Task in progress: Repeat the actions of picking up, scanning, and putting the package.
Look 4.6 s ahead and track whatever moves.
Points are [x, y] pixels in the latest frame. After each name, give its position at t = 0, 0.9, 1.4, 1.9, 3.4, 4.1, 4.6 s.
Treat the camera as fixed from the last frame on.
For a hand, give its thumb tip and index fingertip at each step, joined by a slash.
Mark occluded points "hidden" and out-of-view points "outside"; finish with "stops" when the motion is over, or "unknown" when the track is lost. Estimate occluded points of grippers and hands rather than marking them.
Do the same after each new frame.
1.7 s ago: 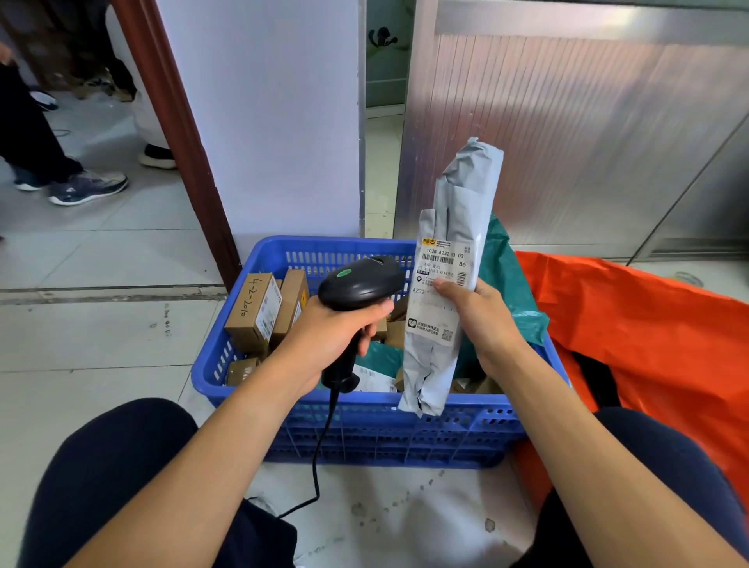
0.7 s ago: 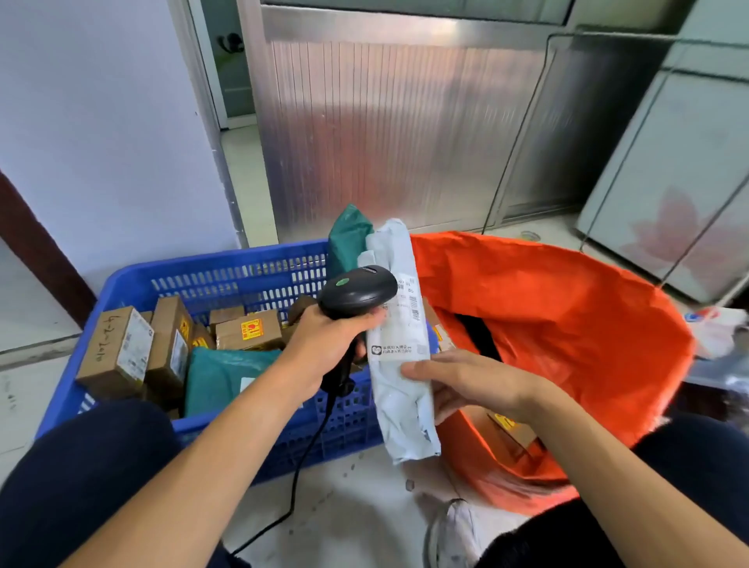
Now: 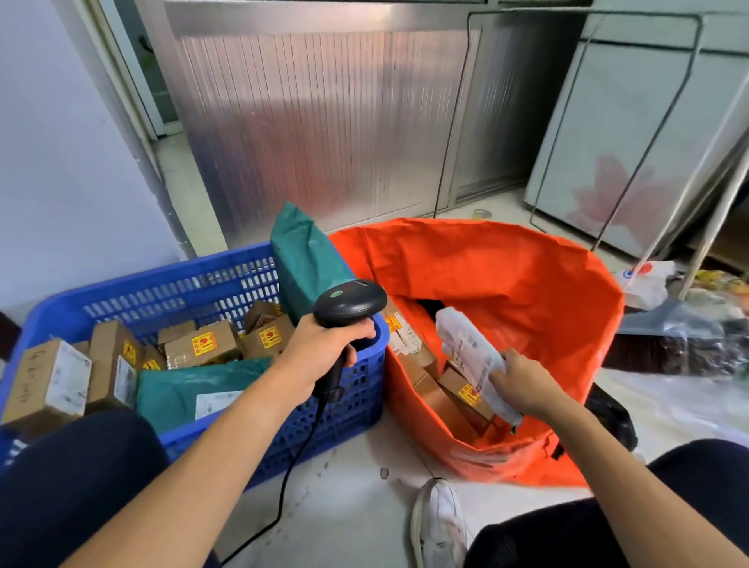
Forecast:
black barcode scanner: [345, 316] [340, 310] [336, 310] [331, 307] outside outside [12, 312]
long gray plastic mailer: [477, 363] [474, 369] [481, 374] [470, 391] hidden hidden hidden
cardboard box with white label and fragile sticker: hidden hidden hidden hidden [263, 381] [274, 381] [228, 360]
left hand: [373, 324]/[372, 326] [362, 319]/[361, 322] [360, 318]/[359, 318] [354, 316]/[352, 316] outside [44, 316]/[49, 318] [57, 313]/[59, 315]
right hand: [498, 371]/[503, 374] [511, 369]/[488, 352] [502, 385]/[494, 363] [455, 358]/[453, 348] [251, 370]/[258, 358] [273, 390]/[281, 358] [222, 354]/[239, 336]

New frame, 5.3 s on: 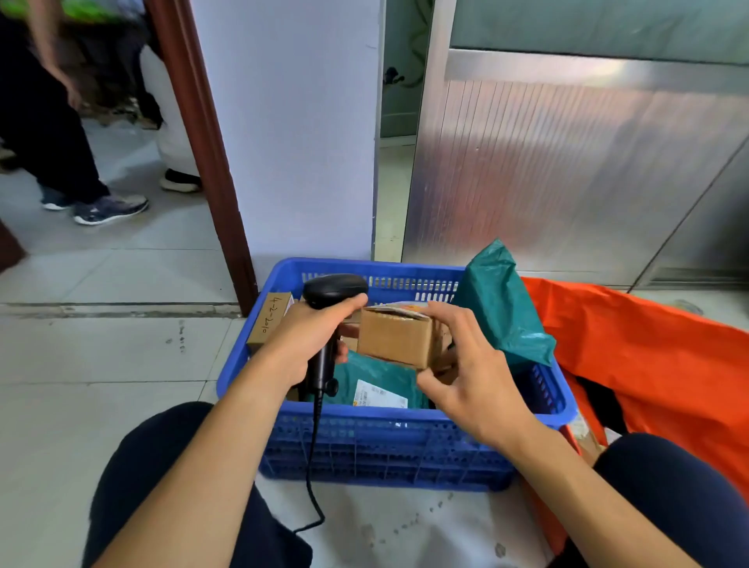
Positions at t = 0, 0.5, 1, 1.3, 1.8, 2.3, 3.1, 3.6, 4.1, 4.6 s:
black barcode scanner: [332, 301] [352, 305] [362, 305] [369, 308] [374, 307] [390, 318] [395, 321] stops
cardboard box with white label and fragile sticker: [400, 336] [412, 329] [429, 343] [438, 348] [455, 339] [472, 330] [473, 329] [473, 330] [479, 329] [483, 329]
left hand: [368, 294]/[358, 307] [383, 315]/[378, 315] [386, 313]/[384, 316] [394, 317]/[394, 321] [401, 318]/[400, 318] [417, 331]/[416, 335] [412, 348]/[421, 346] stops
right hand: [422, 375]/[418, 316] [414, 355]/[433, 336] [420, 352]/[442, 321] [418, 355]/[445, 326] [434, 342]/[460, 323] [448, 329]/[478, 319] [449, 327]/[480, 317] [451, 326]/[481, 318] [454, 326]/[487, 320] [458, 326]/[492, 319]

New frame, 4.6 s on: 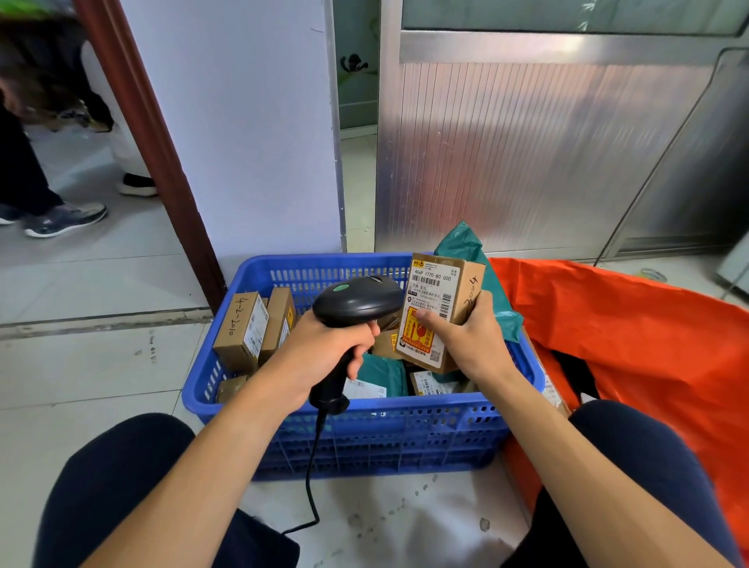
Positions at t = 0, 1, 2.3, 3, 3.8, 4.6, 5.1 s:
black barcode scanner: [353, 315] [415, 302] [523, 333] [524, 344] [480, 321] [302, 295] [236, 282]
cardboard box with white label and fragile sticker: [440, 312] [486, 311] [671, 459] [633, 482] [624, 490] stops
left hand: [372, 342]/[379, 337] [439, 312]/[439, 311] [548, 350]/[541, 353] [548, 362]/[541, 358] [505, 338]/[498, 337] [331, 303]/[330, 306] [267, 291]/[269, 294]
right hand: [420, 311]/[454, 301] [480, 316]/[503, 298] [665, 455]/[694, 439] [640, 485]/[643, 447] [588, 357]/[570, 345] [416, 326]/[408, 322] [352, 332]/[348, 329]

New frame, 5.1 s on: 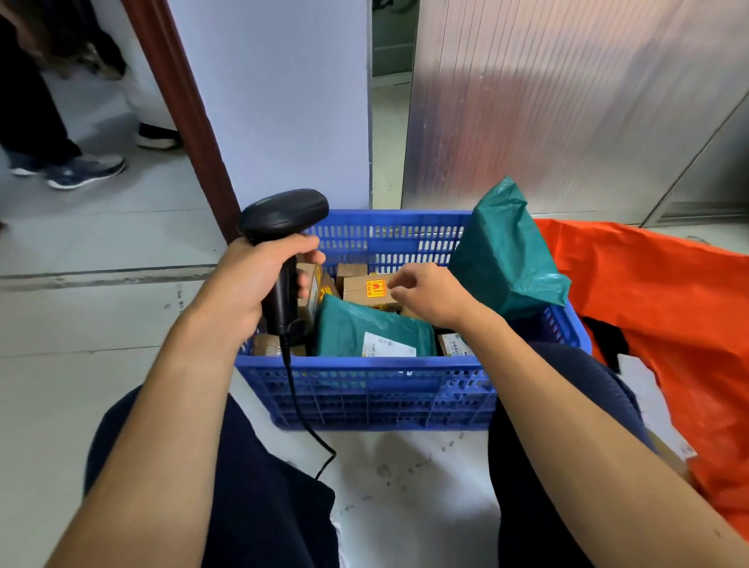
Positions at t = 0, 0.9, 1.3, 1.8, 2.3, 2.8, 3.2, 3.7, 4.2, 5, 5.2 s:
black barcode scanner: [282, 230] [217, 232] [179, 232] [193, 223] [197, 228] [189, 229] [190, 229] [188, 230] [189, 226] [188, 232] [193, 228]
cardboard box with white label and handwritten numbers: [308, 290] [308, 290] [308, 290] [271, 274] [270, 283] [284, 277] [284, 277] [287, 301] [284, 306] [283, 308] [281, 301]
left hand: [314, 241]/[316, 244] [252, 242]/[252, 244] [214, 239]/[217, 242] [225, 230]/[226, 233] [227, 234]/[230, 238] [220, 236]/[223, 239] [220, 236]/[223, 239] [218, 237]/[221, 241] [219, 234]/[223, 236] [219, 240]/[222, 242] [225, 236]/[227, 239]
right hand: [394, 289]/[389, 286] [319, 287]/[319, 294] [274, 317]/[277, 302] [269, 313]/[258, 287] [265, 316]/[268, 293] [283, 317]/[266, 295] [275, 302]/[286, 288] [291, 329]/[315, 287] [296, 332]/[303, 288] [290, 338]/[306, 294] [289, 329]/[304, 286]

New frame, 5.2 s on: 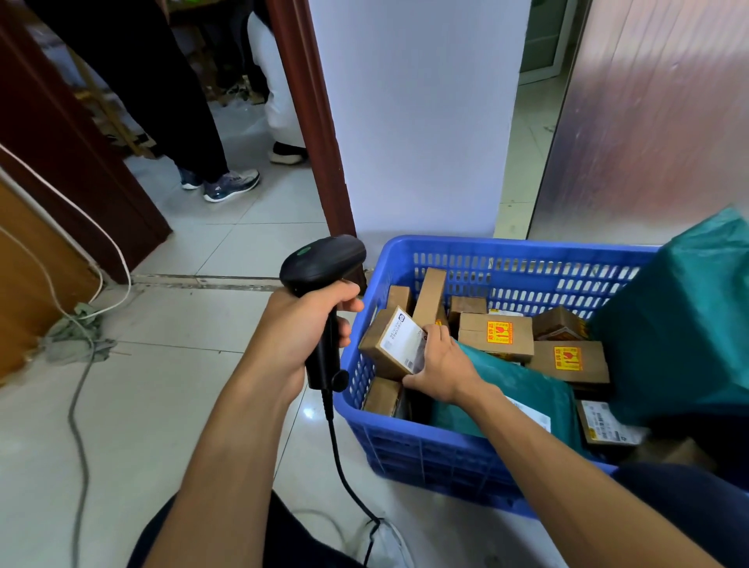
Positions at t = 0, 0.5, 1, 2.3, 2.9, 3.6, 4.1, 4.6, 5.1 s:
black barcode scanner: [322, 278] [346, 263] [529, 279] [626, 309] [657, 321] [675, 334] [675, 333] outside outside
cardboard box with white label and handwritten numbers: [393, 342] [466, 326] outside outside outside outside outside outside outside
left hand: [353, 287]/[354, 291] [380, 283]/[382, 282] [598, 268]/[566, 295] [693, 336]/[665, 334] [724, 348]/[692, 361] outside/[699, 376] outside/[698, 373] outside outside
right hand: [400, 378]/[420, 328] [469, 366]/[489, 289] [672, 423]/[684, 288] outside outside outside outside outside outside

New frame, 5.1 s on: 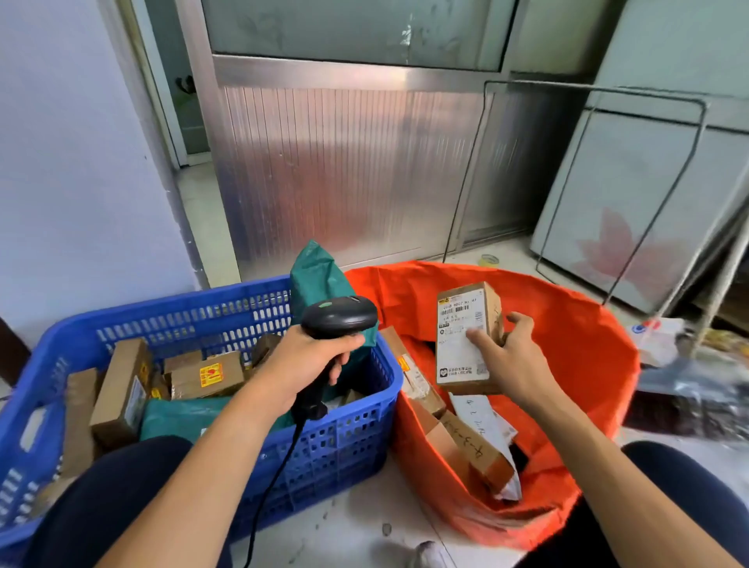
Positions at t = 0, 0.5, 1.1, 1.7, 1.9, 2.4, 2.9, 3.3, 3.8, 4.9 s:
black barcode scanner: [336, 328] [370, 346] [355, 341] [346, 336] [327, 329] [221, 322] [86, 361] outside outside outside
cardboard box with white label and handwritten numbers: [469, 337] [487, 409] [459, 419] [450, 416] [453, 421] hidden hidden hidden hidden hidden
left hand: [363, 340]/[352, 352] [392, 361]/[387, 367] [378, 354]/[369, 361] [369, 349]/[365, 354] [351, 340]/[348, 341] [255, 329]/[252, 332] [132, 361]/[127, 368] [2, 410]/outside outside outside
right hand: [470, 329]/[507, 311] [476, 400]/[513, 359] [461, 429]/[473, 395] [438, 397]/[447, 386] [404, 369]/[407, 357] [306, 336]/[311, 334] [238, 350]/[249, 350] [185, 384]/[194, 380] [114, 441]/[123, 440] [57, 506]/[50, 477]

